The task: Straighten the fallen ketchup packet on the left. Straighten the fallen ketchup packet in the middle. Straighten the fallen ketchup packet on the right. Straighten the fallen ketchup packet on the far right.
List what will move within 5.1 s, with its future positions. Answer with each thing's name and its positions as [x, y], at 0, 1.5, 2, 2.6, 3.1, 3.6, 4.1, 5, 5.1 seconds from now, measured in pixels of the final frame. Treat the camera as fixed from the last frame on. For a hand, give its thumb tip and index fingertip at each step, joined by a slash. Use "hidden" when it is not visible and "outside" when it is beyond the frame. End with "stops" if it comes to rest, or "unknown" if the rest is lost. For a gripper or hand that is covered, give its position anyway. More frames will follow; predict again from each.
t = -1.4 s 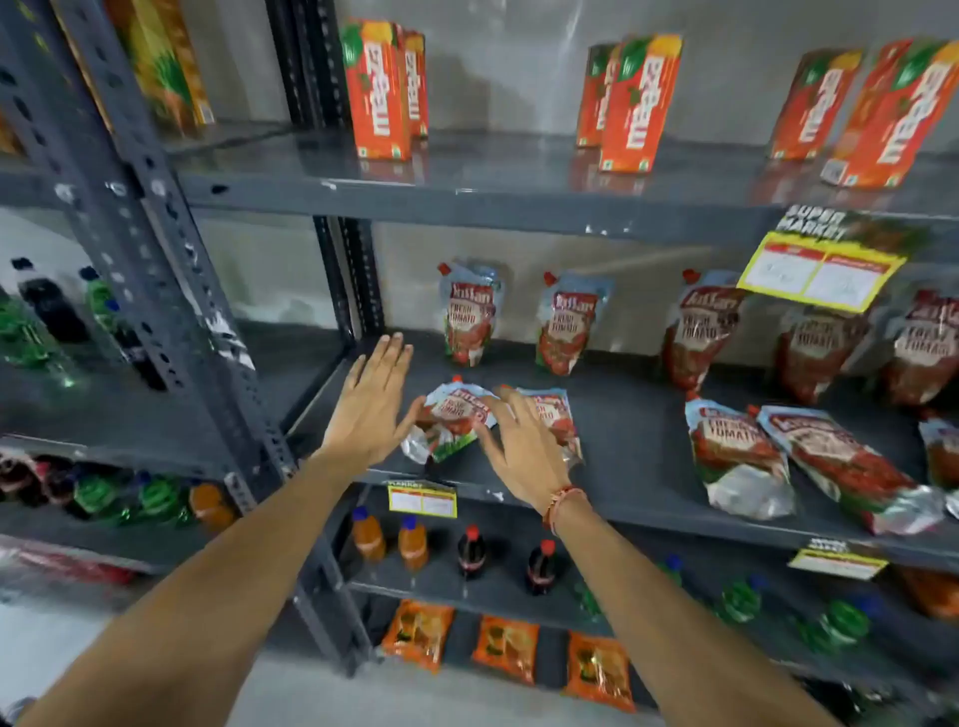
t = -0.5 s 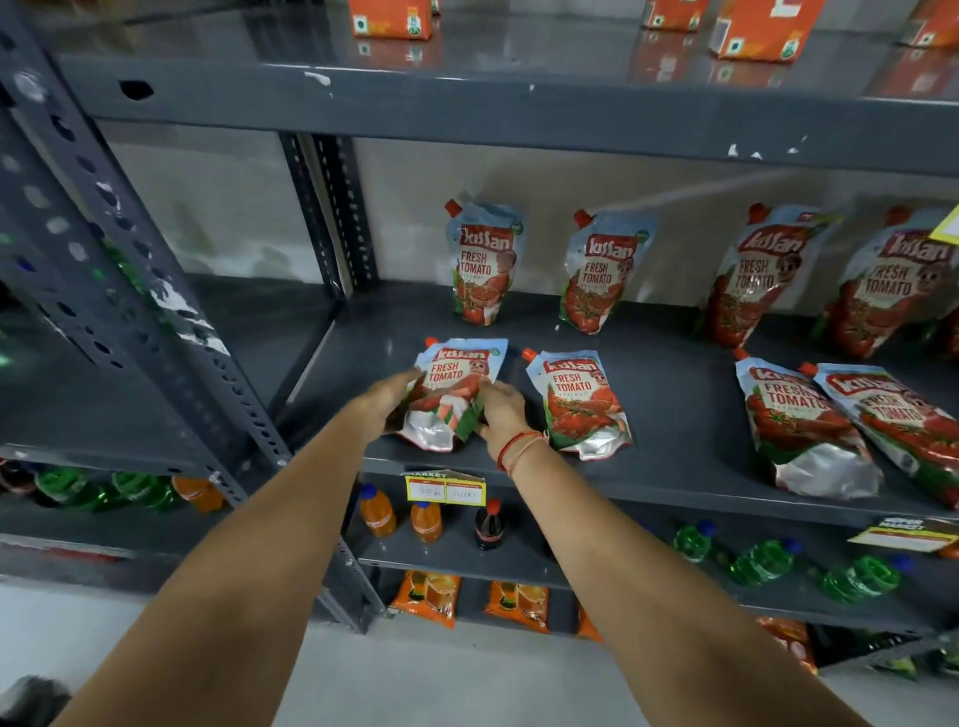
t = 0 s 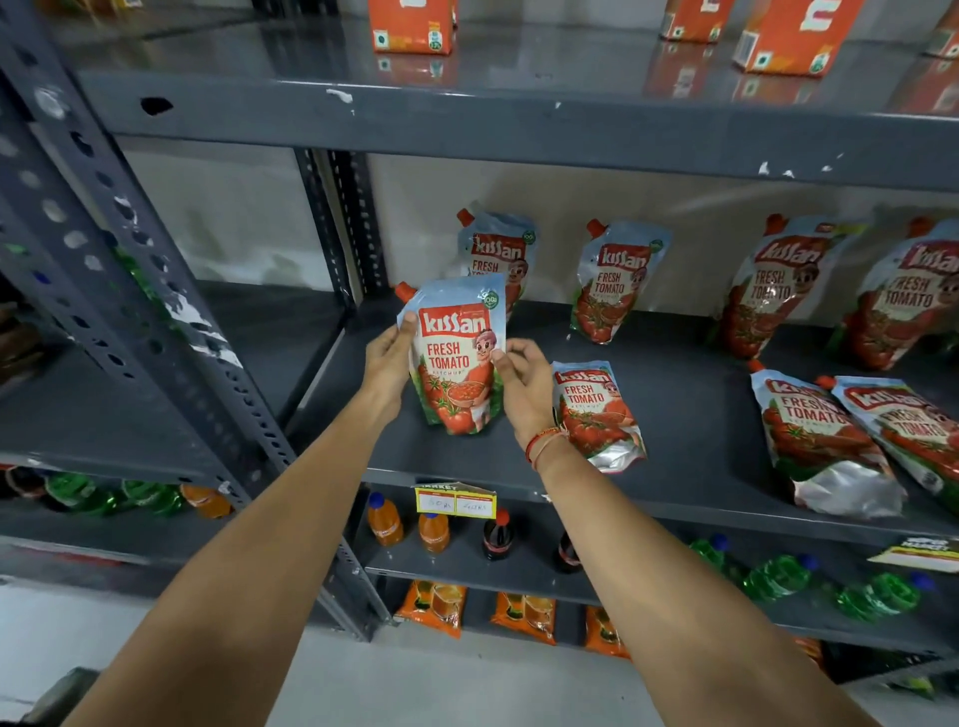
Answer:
small Kissan ketchup pouch: [596, 412] [620, 378] [608, 371] [598, 371] stops
large Kissan ketchup pouch: [820, 442] [820, 442] [820, 442] [802, 441] [750, 451] [739, 444] [791, 381] [749, 369] [749, 369]
large Kissan ketchup pouch: [904, 430] [904, 430] [904, 430] [904, 430] [904, 430] [904, 430] [904, 430] [882, 443] [886, 445]
left hand: [418, 315]/[436, 327] [586, 326]/[599, 335] [574, 328]/[580, 330] [802, 399]/[769, 366] [773, 438]/[727, 435] [750, 370]/[746, 388] [803, 310]/[812, 331] [874, 409]/[827, 406] [872, 406]/[853, 415]
right hand: [498, 353]/[499, 351] [657, 325]/[655, 337] [655, 316]/[660, 323] [843, 424]/[851, 426] [801, 423]/[799, 440] [820, 386]/[801, 406] [930, 307]/[930, 331] [930, 401]/[949, 402] [936, 404]/[943, 417]

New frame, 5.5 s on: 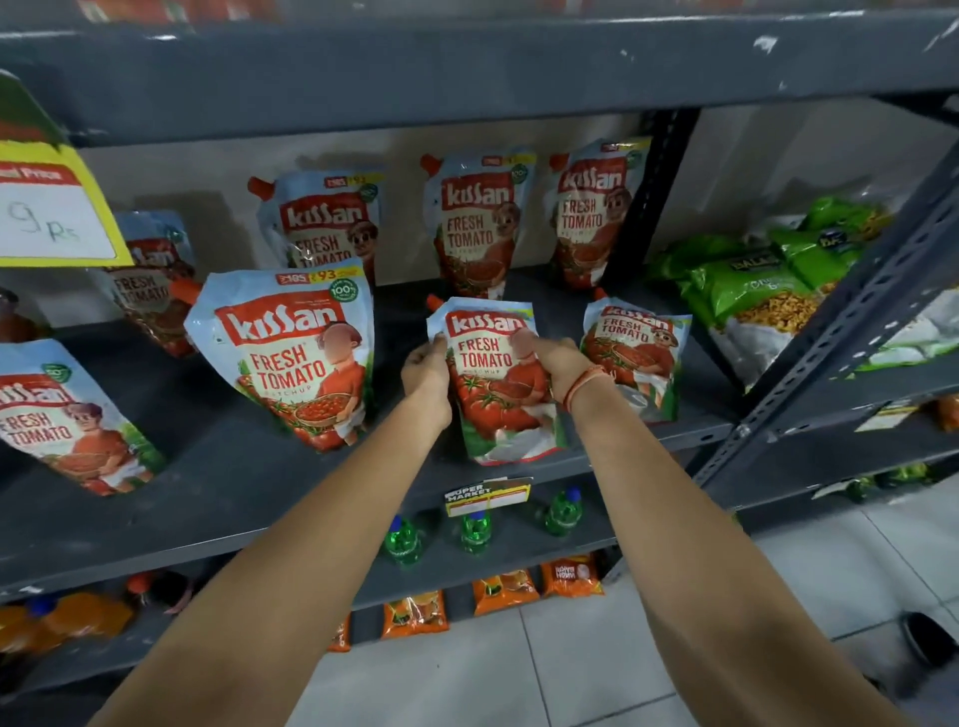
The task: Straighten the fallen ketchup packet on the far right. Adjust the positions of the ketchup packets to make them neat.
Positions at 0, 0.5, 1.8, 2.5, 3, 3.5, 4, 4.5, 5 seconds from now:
large Kissan ketchup pouch: [498, 379] [497, 316] [476, 314] [476, 314] [476, 314] [476, 314] [476, 314] [480, 327] [511, 354]
large Kissan ketchup pouch: [637, 355] [637, 355] [625, 359] [675, 307] [666, 300] [684, 321] [700, 320] stops
left hand: [448, 332]/[453, 345] [436, 257]/[454, 273] [602, 324]/[606, 337] [643, 242]/[656, 260] [660, 345]/[639, 310] [667, 405]/[633, 357] [642, 433]/[624, 397] [479, 403]/[418, 358] [506, 428]/[478, 392]
right hand: [509, 336]/[520, 351] [539, 250]/[543, 252] [669, 327]/[664, 345] [738, 225]/[731, 245] [705, 250]/[702, 261] [700, 340]/[688, 339] [696, 383]/[699, 392] [484, 381]/[515, 345] [530, 420]/[545, 389]

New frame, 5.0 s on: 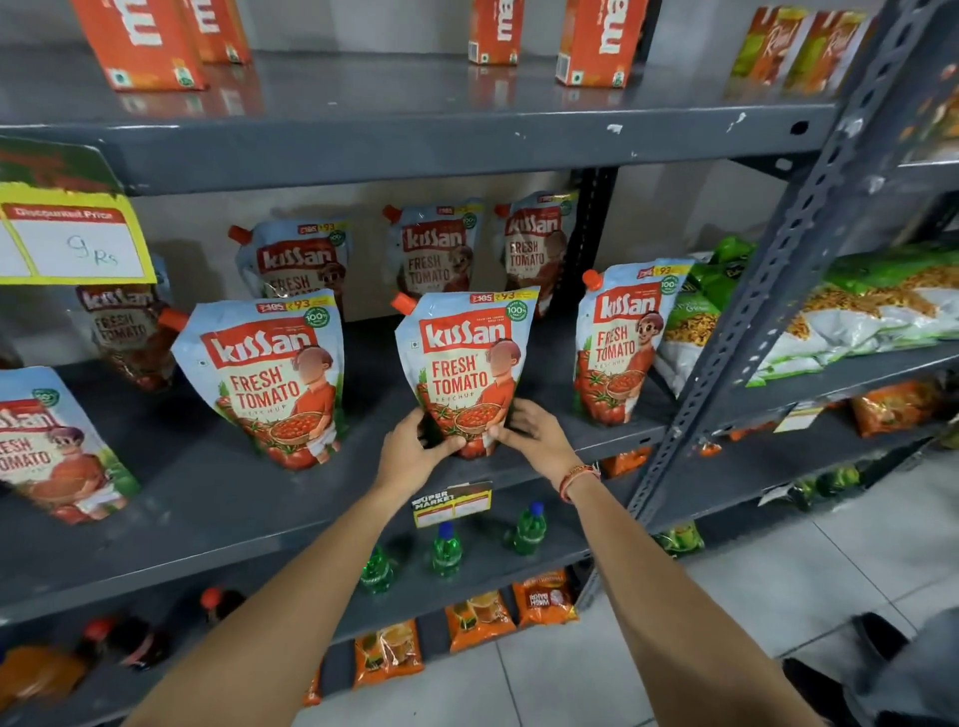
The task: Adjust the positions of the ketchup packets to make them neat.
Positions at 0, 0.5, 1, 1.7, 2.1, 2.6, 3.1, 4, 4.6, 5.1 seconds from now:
small Kissan ketchup pouch: [49, 445] [49, 445] [49, 445] [49, 445] [49, 445] [49, 445] [63, 446] [60, 474] stops
large Kissan ketchup pouch: [270, 378] [270, 378] [270, 378] [299, 401] [311, 405] [322, 404] stops
large Kissan ketchup pouch: [466, 370] [483, 365] [493, 382] stops
left hand: [465, 439]/[440, 409] [472, 439]/[445, 413] [276, 461]/[245, 445] [295, 480]/[271, 444] [303, 482]/[277, 447] [18, 523]/[18, 513] [62, 516]/[51, 485] [22, 550]/[14, 511] outside outside
right hand: [487, 431]/[500, 405] [502, 429]/[521, 414] [331, 449]/[371, 410] [317, 465]/[345, 428] [321, 475]/[360, 432] [131, 520]/[178, 480] [89, 502]/[120, 469] [107, 531]/[146, 507] outside outside

